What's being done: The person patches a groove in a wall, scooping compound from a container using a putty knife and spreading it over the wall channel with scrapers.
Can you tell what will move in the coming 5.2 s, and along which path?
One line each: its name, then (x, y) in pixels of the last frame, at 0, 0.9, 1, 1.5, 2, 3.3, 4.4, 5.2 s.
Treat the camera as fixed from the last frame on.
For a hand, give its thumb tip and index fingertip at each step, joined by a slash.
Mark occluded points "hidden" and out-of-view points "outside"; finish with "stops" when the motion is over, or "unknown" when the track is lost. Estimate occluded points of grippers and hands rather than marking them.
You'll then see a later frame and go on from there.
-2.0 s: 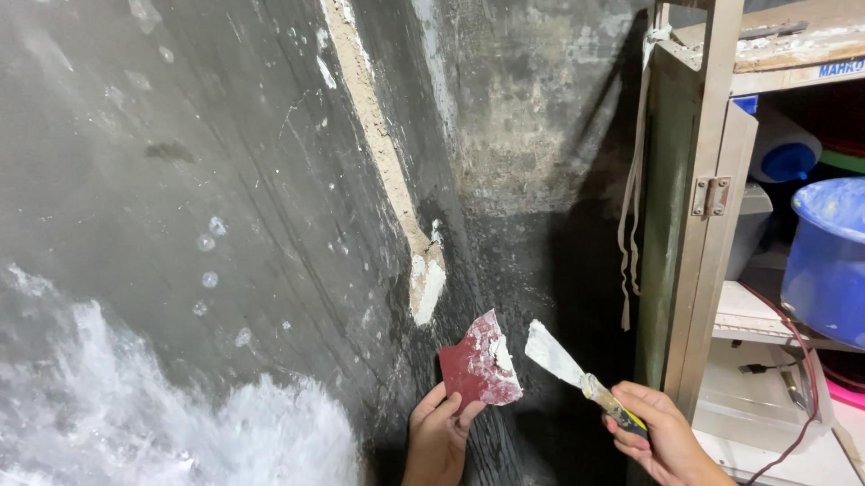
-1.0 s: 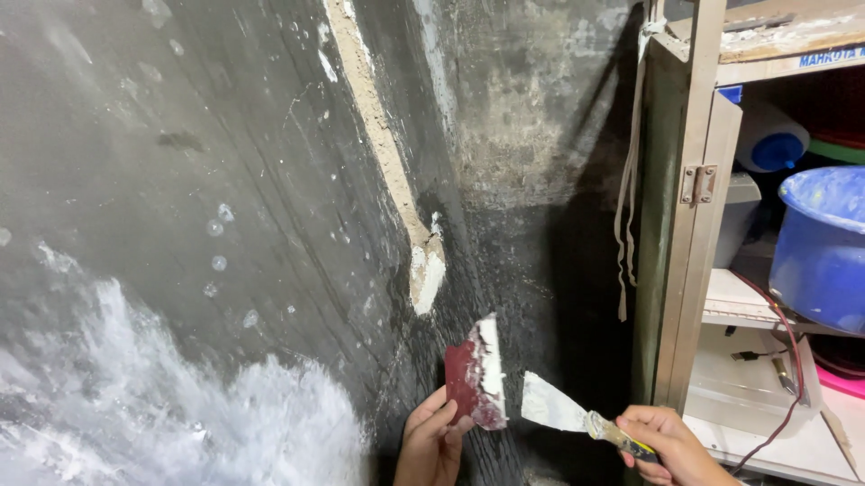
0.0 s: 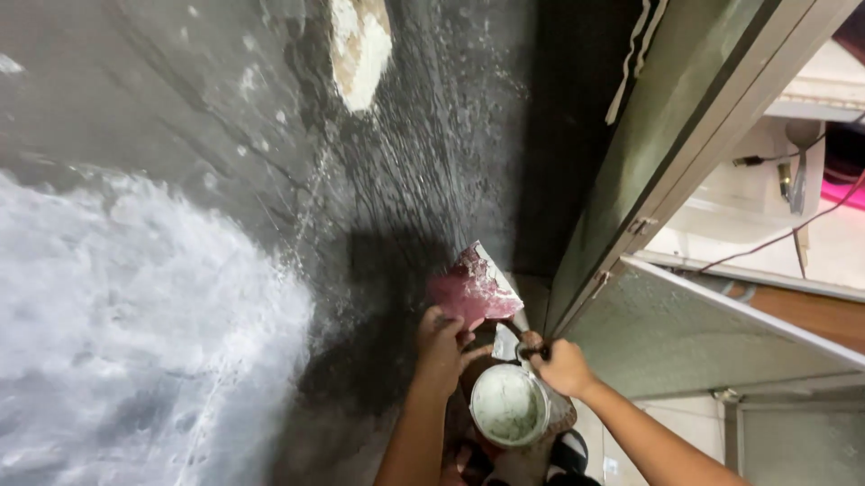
red plastic scraper: (474, 289) (486, 380) (487, 386) (488, 406) (495, 397) (497, 440) (528, 364) (498, 311)
metal putty knife with yellow-black handle: (519, 348) (541, 383) (546, 389) (541, 400) (538, 409) hidden hidden hidden
left hand: (461, 319)/(456, 312) (487, 411)/(477, 396) (488, 417)/(479, 405) (492, 435)/(484, 425) (505, 423)/(494, 409) (496, 462)/(492, 442) (515, 382)/(521, 365) (502, 349)/(487, 324)
right hand: (534, 356)/(541, 355) (554, 393)/(554, 381) (557, 400)/(556, 386) (541, 414)/(544, 408) (544, 411)/(543, 398) outside/(518, 472) (585, 429)/(573, 399) (545, 377)/(534, 339)

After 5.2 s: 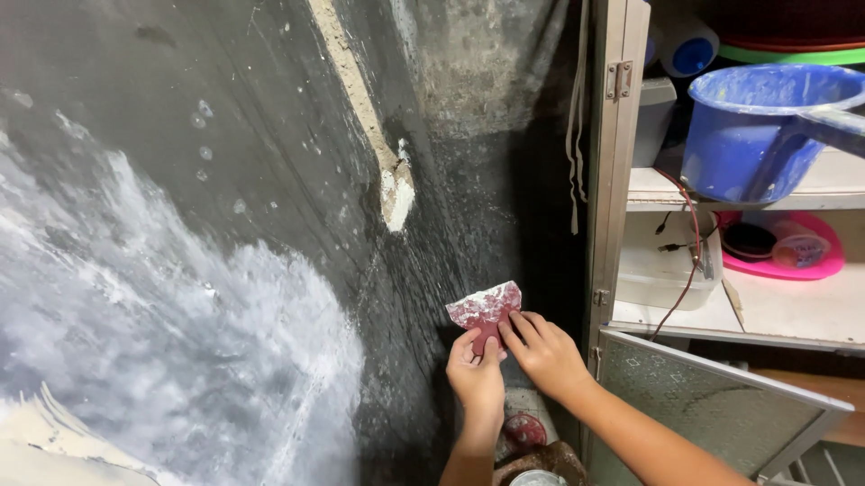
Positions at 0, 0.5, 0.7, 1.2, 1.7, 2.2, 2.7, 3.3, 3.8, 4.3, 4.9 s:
red plastic scraper: (485, 312) (450, 300) (447, 286) (458, 222) (439, 201) (423, 173) (431, 158) stops
left hand: (492, 339)/(482, 327) (461, 330)/(451, 316) (460, 316)/(451, 302) (465, 269)/(453, 253) (445, 224)/(434, 205) (428, 229)/(422, 215) (429, 237)/(427, 223) (433, 233)/(434, 222) (438, 240)/(442, 231) (438, 244)/(442, 234) (440, 251)/(444, 241)
right hand: (518, 348)/(506, 321) (478, 342)/(466, 314) (476, 324)/(463, 299) (494, 240)/(481, 223) (473, 217)/(456, 197) (447, 170)/(446, 164) (443, 160)/(439, 159) (441, 156)/(437, 157) (439, 152)/(438, 154) (449, 157)/(446, 158) (446, 157)/(445, 160)

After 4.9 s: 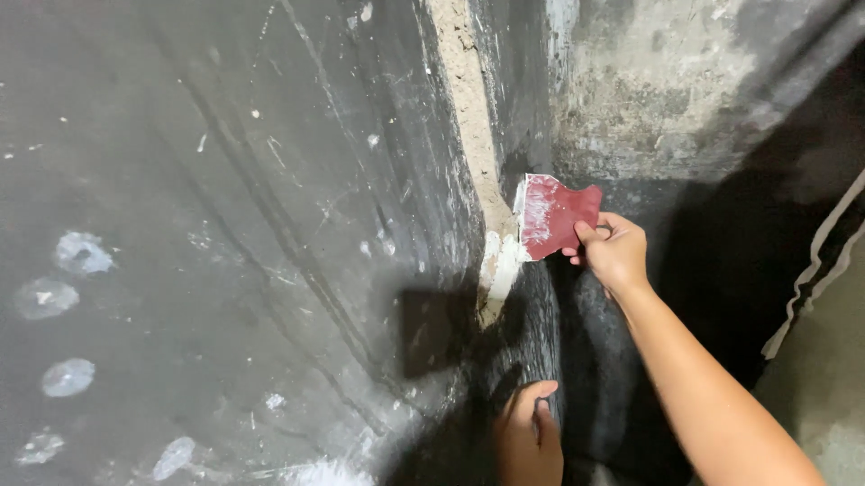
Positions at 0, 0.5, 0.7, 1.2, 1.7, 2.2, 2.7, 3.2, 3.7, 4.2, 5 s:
red plastic scraper: (556, 215) (570, 206) (566, 200) (569, 215) (584, 230) (568, 232) (581, 237) (563, 253) stops
left hand: (540, 399)/(549, 380) (542, 407)/(553, 389) (542, 411)/(554, 394) (532, 413)/(544, 398) (527, 419)/(540, 405) (521, 424)/(534, 404) (537, 420)/(548, 396) (531, 429)/(543, 406) (534, 433)/(546, 414) stops
right hand: (577, 220)/(572, 220) (590, 223)/(583, 223) (577, 220)/(571, 223) (575, 237)/(574, 240) (589, 254)/(590, 255) (572, 256)/(573, 259) (589, 263)/(588, 266) (571, 278)/(569, 285) (582, 277)/(578, 284) (574, 286)/(571, 297) (574, 278)/(570, 285)

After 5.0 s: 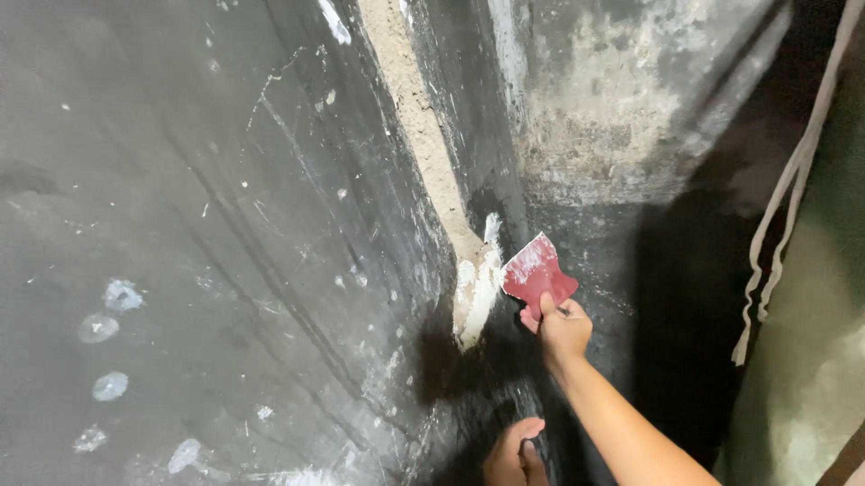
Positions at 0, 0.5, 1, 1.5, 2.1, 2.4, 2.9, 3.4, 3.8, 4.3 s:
red plastic scraper: (537, 274) (543, 271) (563, 297) (528, 322) (536, 273) (519, 310) (512, 345) (535, 371) (537, 399) (513, 440)
left hand: (524, 446)/(533, 427) (527, 457)/(538, 436) (523, 459)/(533, 440) (514, 461)/(525, 442) (508, 445)/(516, 427) (517, 423)/(520, 407) (514, 380)/(521, 372) (528, 419)/(539, 407) (526, 451)/(537, 433) (506, 484)/(519, 468)
right hand: (547, 293)/(544, 300) (555, 294)/(551, 301) (574, 319)/(571, 322) (564, 333)/(565, 334) (561, 279)/(555, 276) (560, 325)/(558, 322) (551, 366)/(546, 359) (594, 414)/(579, 382) (582, 436)/(593, 398) outside/(552, 443)

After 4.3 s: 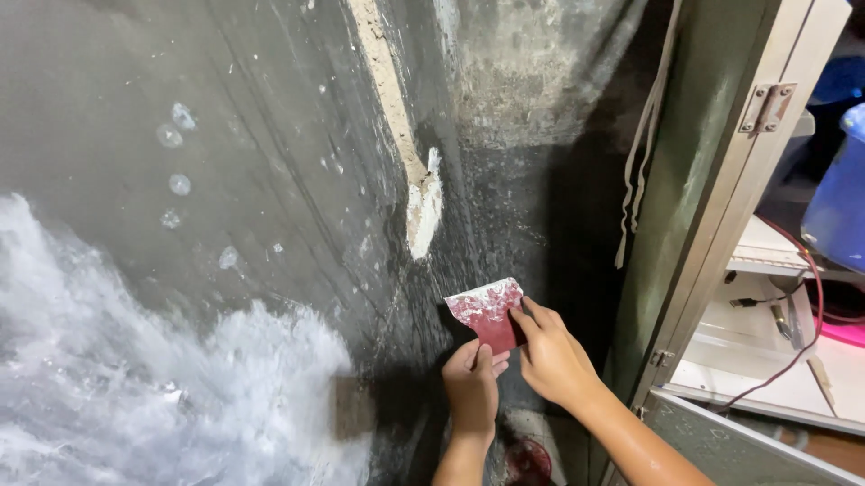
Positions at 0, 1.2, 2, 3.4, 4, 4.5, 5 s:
red plastic scraper: (488, 313) (555, 475) outside outside outside outside outside
left hand: (485, 346)/(492, 338) outside outside outside outside outside outside
right hand: (529, 347)/(517, 307) outside outside outside outside outside outside

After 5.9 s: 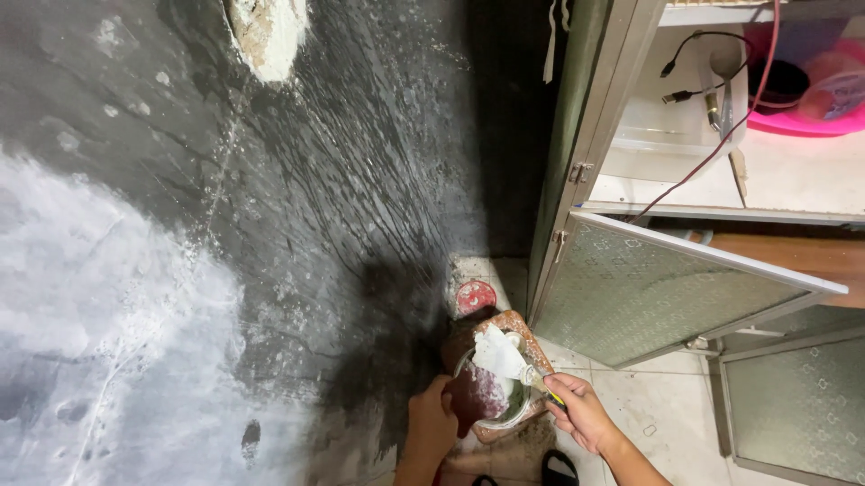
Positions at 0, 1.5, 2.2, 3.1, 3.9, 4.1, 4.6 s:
red plastic scraper: (476, 396) (468, 365) (451, 359) (454, 365) (468, 384) (464, 385) (480, 372)
metal putty knife with yellow-black handle: (527, 374) (539, 382) (514, 392) (499, 385) (506, 386) hidden hidden
left hand: (447, 395)/(454, 379) (429, 355)/(442, 348) (418, 373)/(423, 361) (450, 388)/(446, 382) (465, 403)/(461, 399) (463, 400)/(462, 395) (477, 391)/(470, 383)
right hand: (549, 380)/(543, 386) (553, 410)/(565, 395) (517, 406)/(524, 397) (506, 394)/(501, 380) (506, 395)/(503, 382) (500, 409)/(492, 381) (513, 399)/(501, 378)

